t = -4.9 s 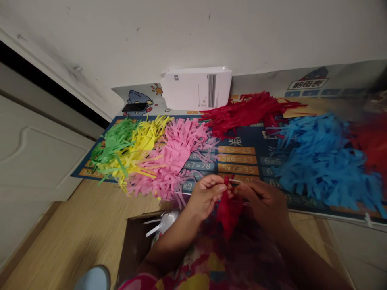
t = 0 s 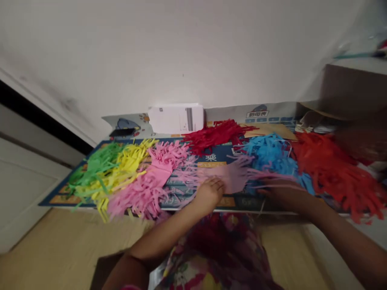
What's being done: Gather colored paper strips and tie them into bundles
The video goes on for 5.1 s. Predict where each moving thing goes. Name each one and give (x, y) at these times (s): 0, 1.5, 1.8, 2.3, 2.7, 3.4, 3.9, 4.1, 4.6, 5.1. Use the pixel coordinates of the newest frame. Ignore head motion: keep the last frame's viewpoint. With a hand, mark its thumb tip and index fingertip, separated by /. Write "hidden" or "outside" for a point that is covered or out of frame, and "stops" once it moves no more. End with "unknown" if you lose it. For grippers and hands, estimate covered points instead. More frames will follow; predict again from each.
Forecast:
pink fringed paper sheet: (223, 178) (221, 172) (224, 172) (224, 172) (223, 170) (221, 170) (219, 171) (223, 170) (221, 171) (225, 169)
left hand: (222, 191)/(226, 188) (211, 173)/(208, 176) (214, 173)/(216, 172) (213, 177)/(213, 177) (216, 178)/(213, 172) (206, 175)/(209, 175) (210, 179)/(209, 172) (213, 177)/(213, 173) (207, 176)/(210, 174) (217, 178)/(217, 172)
right hand: (261, 187)/(259, 188) (230, 171)/(237, 176) (232, 170)/(237, 172) (236, 177)/(227, 173) (233, 170)/(231, 174) stops

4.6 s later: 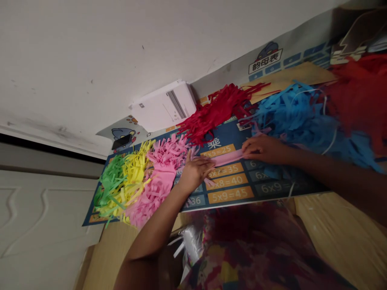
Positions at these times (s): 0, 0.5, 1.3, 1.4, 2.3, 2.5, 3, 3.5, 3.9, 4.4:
left hand: (213, 169)/(216, 164) (225, 168)/(224, 160) (215, 160)/(211, 167) (216, 160)/(211, 167) (219, 161)/(219, 160) (220, 161)/(219, 159) (211, 161)/(211, 163) (211, 160)/(211, 159) (225, 160)/(222, 161) (218, 159)/(218, 162)
right hand: (245, 155)/(244, 158) (244, 156)/(244, 158) (242, 151)/(247, 154) (241, 151)/(248, 154) (237, 158)/(238, 157) (233, 159)/(235, 157) (242, 149)/(243, 151) (240, 148)/(243, 149) (233, 150)/(237, 156) (235, 151)/(238, 154)

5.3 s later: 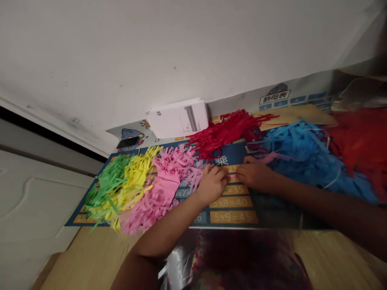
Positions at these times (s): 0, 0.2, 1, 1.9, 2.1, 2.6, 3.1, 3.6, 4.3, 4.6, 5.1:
pink fringed paper sheet: (232, 176) (231, 177) (232, 254) (225, 225) (225, 228) (224, 244) (227, 232) (228, 229) (226, 231) (226, 235) (234, 230)
left hand: (228, 182)/(229, 180) (229, 179)/(230, 178) (227, 230)/(235, 226) (223, 200)/(225, 206) (222, 202)/(224, 207) (227, 212)/(229, 217) (227, 211)/(231, 212) (230, 211)/(234, 212) (237, 222)/(234, 218) (233, 221)/(235, 217) (236, 219)/(239, 221)
right hand: (236, 176)/(239, 179) (232, 176)/(236, 180) (230, 230)/(236, 227) (273, 154)/(272, 157) (275, 155)/(274, 157) (275, 151)/(273, 151) (233, 211)/(235, 207) (238, 209)/(242, 210) (235, 216)/(238, 218) (237, 215)/(238, 217) (242, 216)/(241, 217)

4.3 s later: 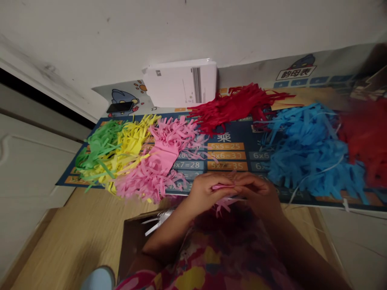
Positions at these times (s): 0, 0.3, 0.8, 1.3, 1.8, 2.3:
pink fringed paper sheet: (224, 197) (224, 201) (231, 197) (226, 196) (219, 195) (217, 204)
thin white string: (328, 169) (328, 169) (328, 169) (328, 169) (325, 161) (280, 163)
left hand: (236, 191)/(234, 187) (233, 189)/(236, 186) (237, 188)/(239, 190) (235, 176)/(242, 179) (225, 173)/(225, 172) (220, 182)/(214, 180)
right hand: (234, 186)/(237, 188) (237, 185)/(237, 187) (241, 186)/(240, 187) (331, 114)/(325, 116) (347, 103)/(342, 111) (230, 182)/(230, 190)

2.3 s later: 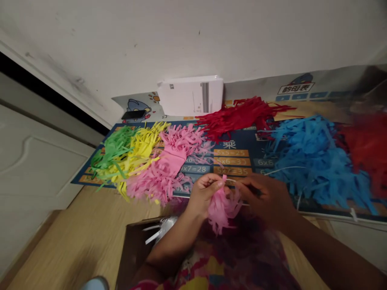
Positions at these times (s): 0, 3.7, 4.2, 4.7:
pink fringed paper sheet: (223, 206) (180, 219) stops
left hand: (227, 182)/(220, 182) (138, 143)/(140, 142) (146, 145)/(147, 143) (131, 141)/(132, 140)

